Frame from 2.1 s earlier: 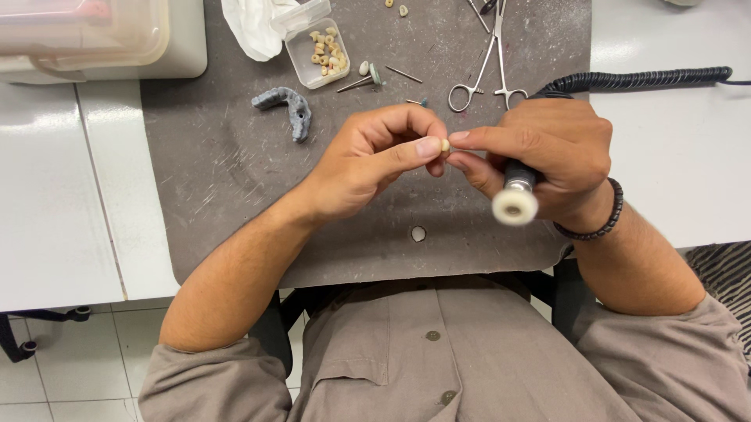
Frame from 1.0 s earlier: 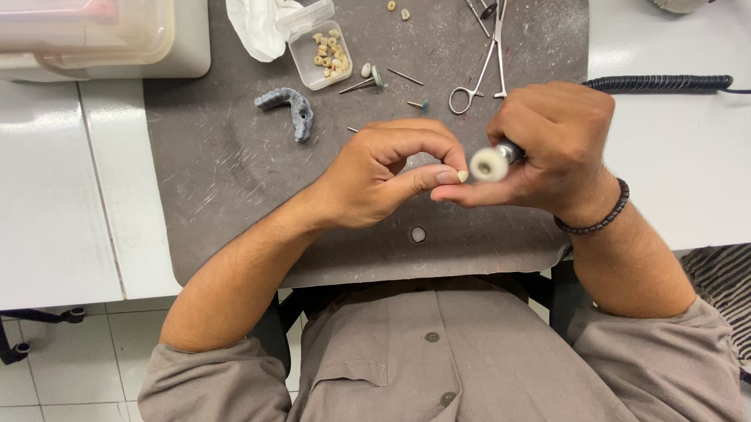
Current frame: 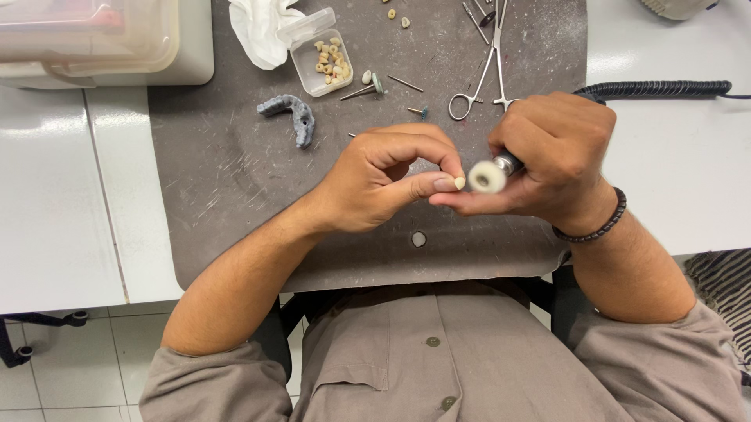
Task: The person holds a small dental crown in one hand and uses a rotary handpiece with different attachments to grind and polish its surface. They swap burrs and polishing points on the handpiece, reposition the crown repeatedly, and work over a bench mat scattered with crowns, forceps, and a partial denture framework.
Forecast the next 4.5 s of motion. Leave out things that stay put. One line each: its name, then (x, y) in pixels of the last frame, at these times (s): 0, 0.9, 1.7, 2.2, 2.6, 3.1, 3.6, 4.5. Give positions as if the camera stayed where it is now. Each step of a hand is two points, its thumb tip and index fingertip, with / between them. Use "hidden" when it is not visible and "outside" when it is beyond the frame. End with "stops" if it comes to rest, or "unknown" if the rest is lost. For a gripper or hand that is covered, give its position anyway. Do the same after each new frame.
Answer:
black rotary handpiece: (512, 159) (523, 188) (525, 194) (517, 176) (515, 172) (535, 179) (546, 185) (519, 214)
white felt polishing wheel: (487, 177) (510, 223) (516, 233) (500, 198) (497, 189) (527, 207) (546, 219) (530, 253)
ivory dental crown: (459, 183) (453, 152) (455, 161) (467, 181) (472, 195) (468, 190) (466, 187) (449, 205)
left hand: (448, 185)/(456, 180) (444, 162)/(448, 144) (442, 172)/(452, 150) (453, 199)/(464, 173) (459, 206)/(470, 185) (460, 207)/(462, 184) (462, 204)/(457, 183) (448, 210)/(438, 202)
right hand: (431, 198)/(513, 158) (460, 156)/(467, 142) (468, 161)/(468, 148) (440, 212)/(504, 172) (438, 216)/(503, 173) (451, 208)/(521, 176) (467, 207)/(520, 171) (457, 201)/(452, 187)

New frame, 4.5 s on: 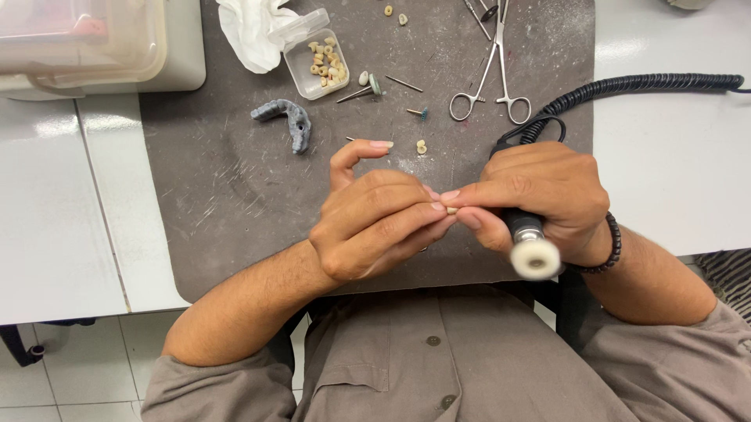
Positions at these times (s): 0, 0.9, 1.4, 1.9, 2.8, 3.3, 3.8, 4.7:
black rotary handpiece: (523, 219) (541, 224) (544, 228) (551, 230) (549, 178) (493, 152) (438, 127) (405, 152)
white felt polishing wheel: (535, 259) (574, 268) (575, 267) (580, 269) (558, 213) (449, 156) (357, 102) (357, 93)
ivory dental crown: (451, 210) (468, 228) (469, 230) (469, 225) hidden hidden hidden hidden
left hand: (450, 214)/(439, 208) (437, 234)/(456, 228) (438, 234)/(458, 232) (456, 226)/(460, 213) (434, 176)/(450, 158) (455, 175)/(474, 120) (433, 148)/(438, 110) (442, 157)/(491, 131)
right hand: (459, 205)/(454, 191) (479, 217)/(477, 207) (479, 220)/(475, 208) (474, 232)/(487, 209) (467, 176)/(504, 141) (453, 154)/(510, 98) (442, 142)/(445, 110) (447, 174)/(433, 202)

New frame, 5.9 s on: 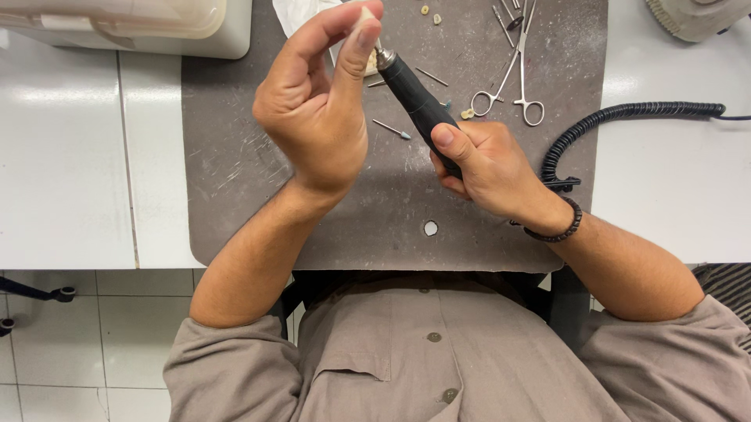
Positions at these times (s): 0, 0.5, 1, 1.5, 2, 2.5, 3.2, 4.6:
black rotary handpiece: (420, 105) (404, 98) (402, 152) (460, 91) (463, 83) (425, 123) (431, 110) (417, 142)
white felt polishing wheel: (367, 20) (346, 1) (354, 66) (361, 132) stops
light blue polishing point: (399, 132) (399, 132) (399, 132) (399, 132) (376, 85) (350, 30) hidden hidden
left hand: (368, 40)/(359, 22) (338, 23)/(325, 6) outside (379, 94)/(384, 57) (400, 91)/(399, 79) (342, 40)/(355, 26) (432, 107)/(435, 95) (450, 148)/(451, 141)
right hand: (443, 129)/(447, 174) (429, 124)/(440, 171) (411, 157)/(436, 196) (482, 107)/(466, 156) (480, 104)/(468, 152) (440, 141)/(454, 177) (421, 153)/(436, 150) (428, 181)/(435, 191)

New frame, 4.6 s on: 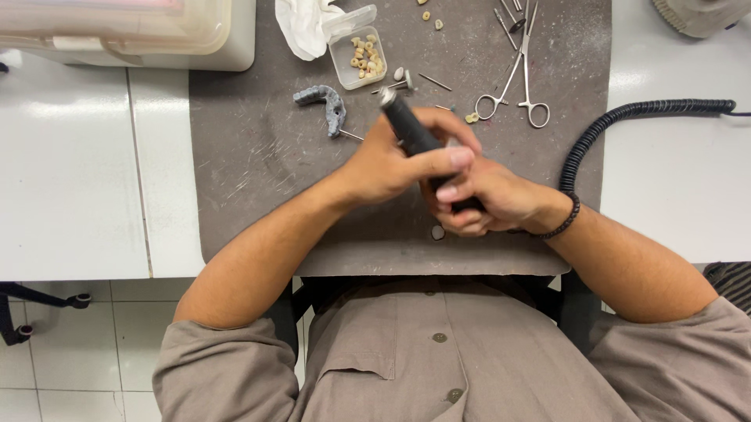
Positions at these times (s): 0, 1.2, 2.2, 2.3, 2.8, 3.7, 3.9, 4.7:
black rotary handpiece: (422, 147) (421, 159) (435, 141) (425, 158) (415, 169) (422, 164) (425, 163) (453, 142)
light blue polishing point: hidden hidden (322, 71) (326, 78) (353, 102) hidden hidden (419, 57)
left hand: (455, 152)/(456, 145) (468, 170)/(447, 188) (282, 26)/(358, 59) (281, 36)/(365, 60) (317, 56)/(396, 96) (366, 71)/(439, 108) (381, 82)/(448, 117) (454, 161)/(474, 118)
right hand: (433, 185)/(441, 195) (455, 185)/(439, 230) (462, 155)/(451, 205) (451, 167)/(447, 213) (434, 178)/(448, 223) (443, 172)/(450, 220) (445, 171)/(450, 219) (491, 152)/(461, 202)

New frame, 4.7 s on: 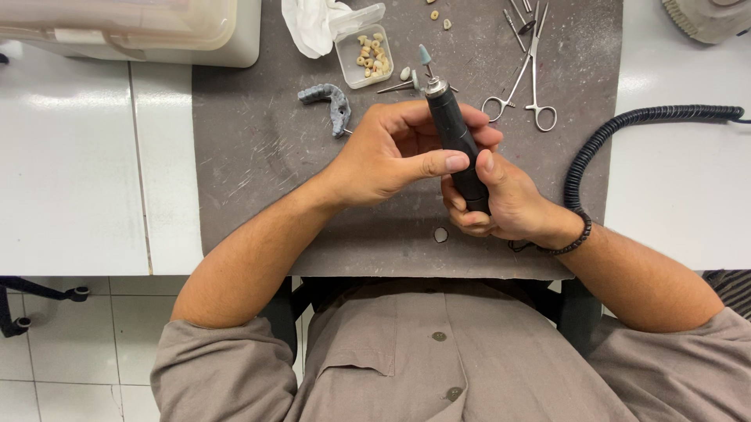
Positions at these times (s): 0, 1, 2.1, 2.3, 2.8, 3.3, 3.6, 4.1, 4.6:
black rotary handpiece: (458, 143) (544, 90) (526, 172) (528, 176) (531, 177) (593, 121) (531, 168) (521, 180) (521, 181)
light blue polishing point: (425, 56) hidden (533, 151) (540, 156) (551, 153) (564, 117) (510, 182) (498, 195) (498, 196)
ivory dental crown: hidden hidden (466, 168) (464, 168) (472, 173) (466, 160) (476, 169) (485, 187) (486, 189)
left hand: (458, 163)/(480, 119) (460, 152)/(463, 141) (448, 174)/(458, 165) (453, 179)/(456, 163) (455, 178)/(470, 157) (455, 171)/(460, 153) (465, 185)/(468, 164) (469, 206)/(476, 183) (471, 207)/(479, 187)
right hand: (496, 155)/(464, 204) (520, 111)/(524, 93) (490, 176)/(485, 155) (478, 180)/(479, 160) (480, 178)/(478, 170) (541, 136)/(562, 116) (478, 198)/(524, 165) (459, 217)/(526, 177) (459, 218)/(526, 177)

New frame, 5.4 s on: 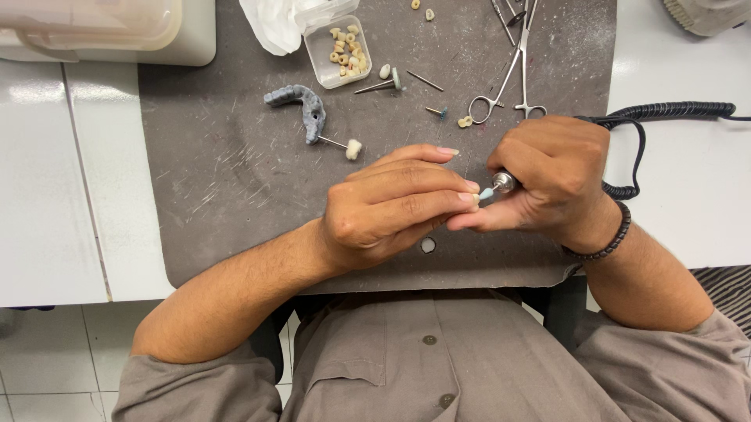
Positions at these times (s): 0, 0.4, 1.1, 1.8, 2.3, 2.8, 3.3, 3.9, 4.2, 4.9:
black rotary handpiece: (509, 179) (505, 190) (511, 183) (512, 177) (508, 186) (512, 180) (550, 195) (517, 188) (511, 190) (508, 195)
light blue polishing point: (487, 193) (484, 205) (489, 196) (488, 190) (486, 199) (491, 191) (553, 221) (498, 206) (490, 208) (488, 212)
right hand: (446, 227)/(512, 177) (447, 228)/(513, 180) (447, 228)/(513, 179) (447, 226)/(513, 176) (447, 225)/(512, 179) (446, 225)/(511, 174) (479, 189)/(506, 171) (452, 226)/(520, 178) (447, 228)/(512, 181) (447, 229)/(510, 183)

